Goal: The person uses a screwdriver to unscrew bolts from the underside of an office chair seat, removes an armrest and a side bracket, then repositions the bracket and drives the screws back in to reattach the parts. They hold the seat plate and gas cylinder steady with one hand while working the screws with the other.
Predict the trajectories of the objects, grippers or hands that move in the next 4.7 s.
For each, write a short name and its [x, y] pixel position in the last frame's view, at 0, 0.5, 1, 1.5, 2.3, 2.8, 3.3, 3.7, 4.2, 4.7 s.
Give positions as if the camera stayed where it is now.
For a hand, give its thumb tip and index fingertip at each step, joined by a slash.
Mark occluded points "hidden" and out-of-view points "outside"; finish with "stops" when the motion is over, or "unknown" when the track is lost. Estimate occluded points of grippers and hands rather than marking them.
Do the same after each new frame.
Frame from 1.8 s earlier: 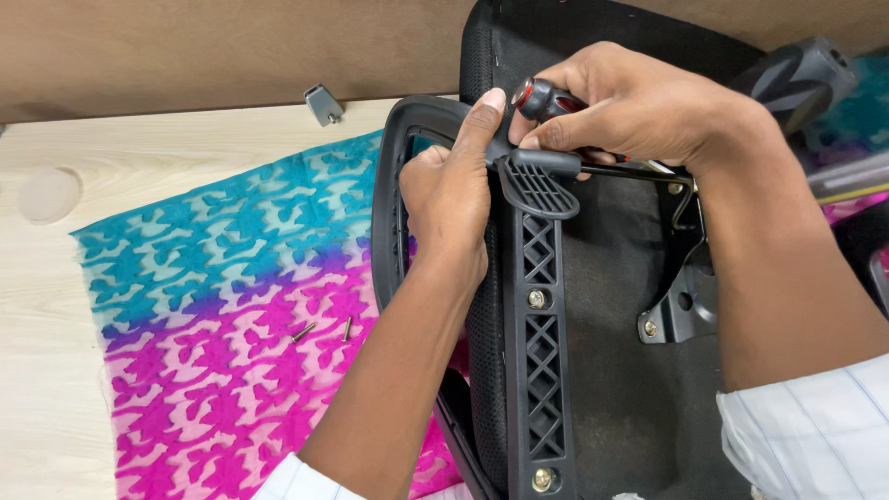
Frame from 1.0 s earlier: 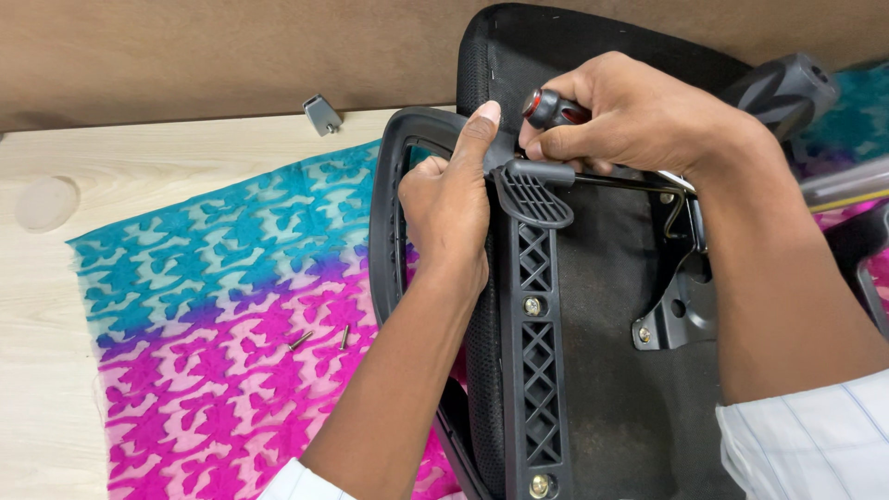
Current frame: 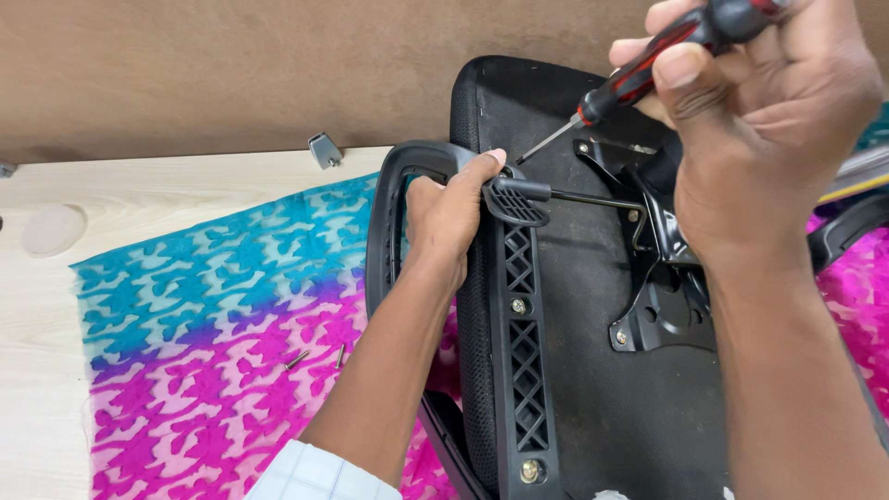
red and black screwdriver: [625, 86] [608, 105] [603, 105] [596, 97] [585, 91] [577, 85] [566, 93] [667, 163] [686, 290] [639, 282]
left hand: [495, 157]/[480, 192] [498, 160]/[487, 195] [499, 162]/[486, 192] [501, 163]/[480, 192] [502, 163]/[476, 194] [502, 165]/[474, 197] [497, 154]/[467, 191] [452, 216]/[450, 242] [530, 265]/[521, 269] [532, 270]/[512, 277]
right hand: [660, 51]/[703, 23] [624, 76]/[669, 28] [583, 68]/outside [592, 97]/[640, 10] [622, 30]/[629, 4] [578, 49]/outside [564, 75]/outside [687, 135]/[851, 44] [691, 264]/[848, 175] [624, 253]/[755, 156]

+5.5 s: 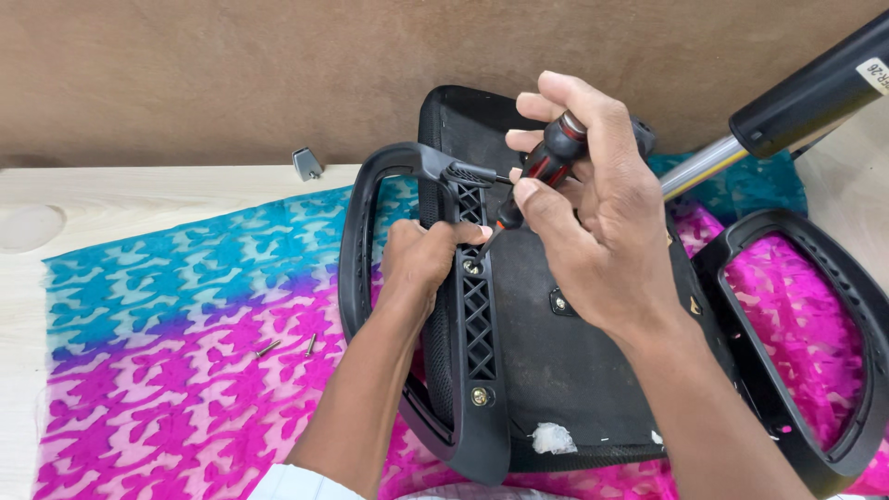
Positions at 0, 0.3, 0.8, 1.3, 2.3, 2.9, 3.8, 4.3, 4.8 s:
red and black screwdriver: [522, 194] [541, 198] [540, 208] [551, 211] [542, 199] [541, 200] [545, 191] [539, 207] [536, 206]
left hand: [481, 239]/[464, 249] [480, 237]/[466, 246] [482, 238]/[467, 250] [483, 240]/[464, 251] [479, 232]/[450, 245] [479, 230]/[445, 239] stops
right hand: [500, 167]/[541, 83] [501, 172]/[554, 106] [520, 163]/[560, 125] [546, 162]/[580, 135] [570, 187]/[574, 82] [549, 195]/[576, 94] [558, 159]/[574, 90] [549, 169]/[566, 95] [535, 178]/[566, 98]

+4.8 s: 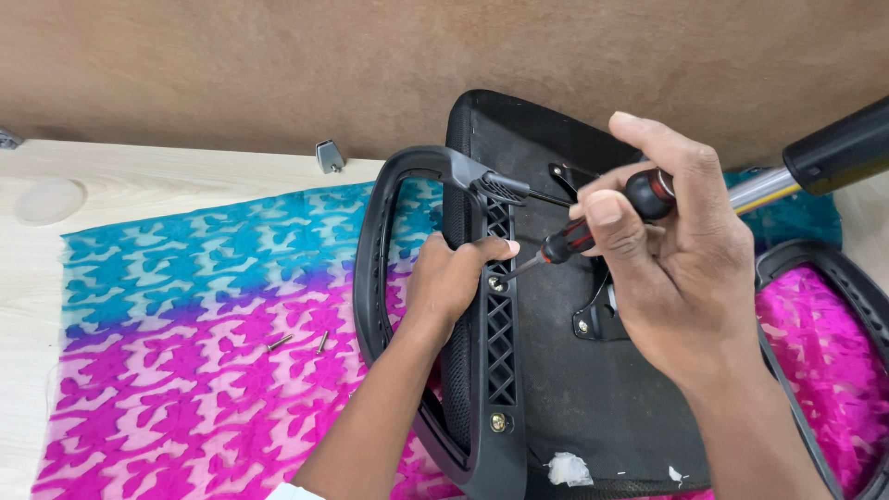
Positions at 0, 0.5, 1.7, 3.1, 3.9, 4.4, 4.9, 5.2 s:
red and black screwdriver: [581, 235] [583, 223] [593, 221] [576, 225] [593, 220] [598, 232] stops
left hand: [510, 249]/[465, 250] [512, 245]/[462, 248] [510, 250]/[481, 255] [513, 246]/[477, 252] [511, 247]/[474, 253] [511, 248]/[478, 254] [514, 248]/[481, 251] [513, 247]/[485, 253]
right hand: [584, 206]/[623, 124] [590, 192]/[635, 117] [610, 184]/[638, 115] [586, 215]/[617, 116] [623, 193]/[631, 119] [601, 213]/[630, 133] [605, 207]/[648, 158] [613, 223]/[631, 139]

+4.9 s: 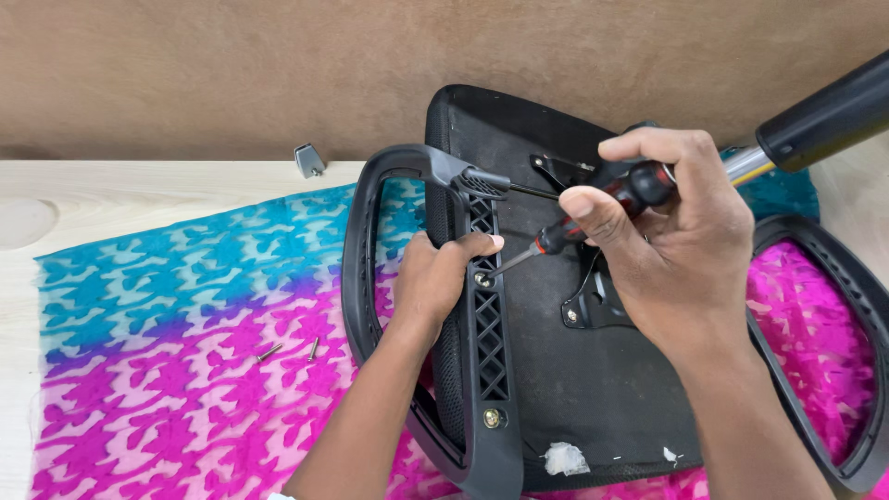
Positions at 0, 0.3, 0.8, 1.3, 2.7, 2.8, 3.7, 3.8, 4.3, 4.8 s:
red and black screwdriver: [572, 226] [565, 223] [565, 220] [561, 218] [547, 218] [554, 224] [561, 214] [552, 218] [550, 214] [570, 217]
right hand: [573, 195]/[610, 143] [579, 210]/[589, 126] [582, 195]/[606, 97] [568, 185]/[597, 98] [544, 195]/[583, 111] [546, 197]/[588, 129] [590, 181]/[615, 98] [569, 196]/[601, 111] [557, 197]/[594, 112] [620, 203]/[627, 112]

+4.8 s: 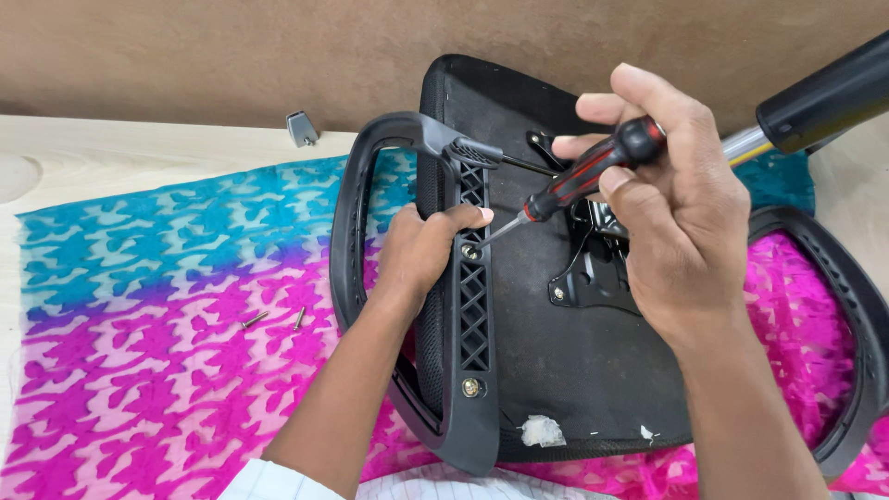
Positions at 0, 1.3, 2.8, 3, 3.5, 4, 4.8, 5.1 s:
red and black screwdriver: [567, 187] [552, 197] [574, 217] [573, 210] [583, 208] [662, 297] [710, 298] [695, 246]
black office chair seat with gas cylinder: [592, 247] [592, 247] [592, 247] [592, 247] [592, 247] [592, 247] [605, 270] [626, 272]
left hand: [480, 214]/[452, 219] [485, 219]/[438, 235] [480, 218]/[466, 231] [479, 217]/[468, 233] [477, 215]/[475, 231] [481, 227]/[471, 244] [501, 260]/[410, 244] [501, 262]/[454, 252]
right hand: [619, 174]/[632, 77] [518, 171]/[573, 84] [556, 197]/[620, 117] [590, 187]/[626, 102] [567, 226]/[614, 120] [638, 327]/[658, 253] [683, 250]/[682, 242] [676, 198]/[676, 173]

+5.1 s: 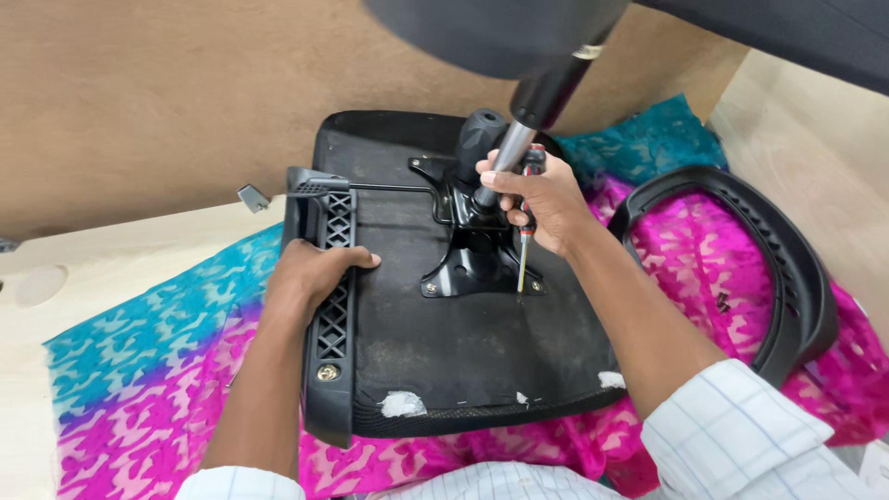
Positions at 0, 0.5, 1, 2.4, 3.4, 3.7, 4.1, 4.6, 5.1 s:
red and black screwdriver: [528, 215] [513, 201] [549, 176] [653, 249] [672, 246] [672, 246] [672, 246] [672, 246] hidden
black office chair seat with gas cylinder: [479, 250] [478, 246] [483, 234] [505, 226] [505, 226] [495, 217] [494, 209] [485, 216] [487, 218]
black plastic loop armrest: [722, 278] [722, 278] [722, 278] [722, 278] [757, 274] [756, 271] [726, 243] [682, 201] [614, 197]
left hand: [369, 263]/[343, 264] [366, 262]/[334, 271] [365, 259]/[330, 259] [433, 262]/[392, 237] [533, 229]/[492, 203] [525, 215]/[466, 210] [485, 190]/[458, 187] [465, 189]/[459, 188] [467, 188]/[464, 184]
right hand: [490, 179]/[496, 159] [493, 160]/[509, 147] [494, 142]/[510, 130] [632, 248]/[632, 233] [702, 311]/[727, 302] [702, 301]/[719, 311] [713, 243]/[720, 252] [687, 192]/[692, 205] [623, 209]/[631, 210]

